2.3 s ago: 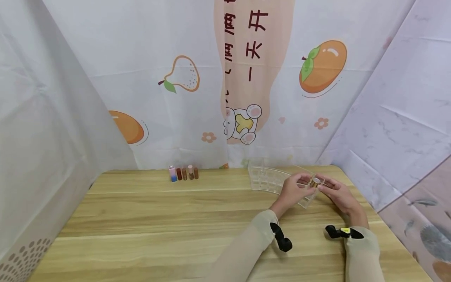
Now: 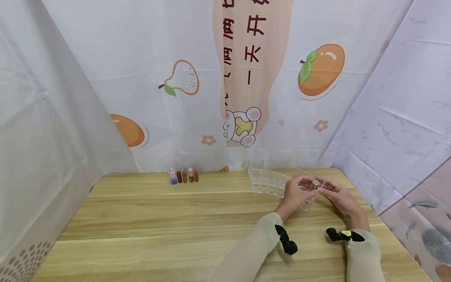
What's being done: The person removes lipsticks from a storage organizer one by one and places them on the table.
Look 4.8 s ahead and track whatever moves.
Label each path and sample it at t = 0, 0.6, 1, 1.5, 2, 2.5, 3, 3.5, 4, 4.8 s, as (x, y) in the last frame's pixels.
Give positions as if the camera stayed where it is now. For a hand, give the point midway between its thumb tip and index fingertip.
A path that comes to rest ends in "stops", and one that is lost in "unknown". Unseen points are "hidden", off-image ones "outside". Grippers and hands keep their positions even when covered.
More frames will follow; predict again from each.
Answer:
gold and pink lipstick: (314, 186) (313, 185) (313, 183) (313, 181) (310, 181) (303, 182) (283, 175) (267, 170) (252, 168) (222, 161)
left hand: (317, 187) (316, 187) (316, 185) (316, 183) (313, 183) (305, 183) (285, 177) (268, 172) (252, 168) (221, 161)

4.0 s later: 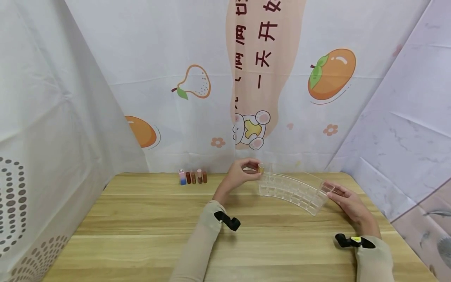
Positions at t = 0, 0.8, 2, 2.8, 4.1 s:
gold and pink lipstick: (260, 170) (231, 163) (185, 161) (170, 166) (176, 175)
left hand: (260, 171) (230, 163) (182, 161) (166, 166) (171, 174)

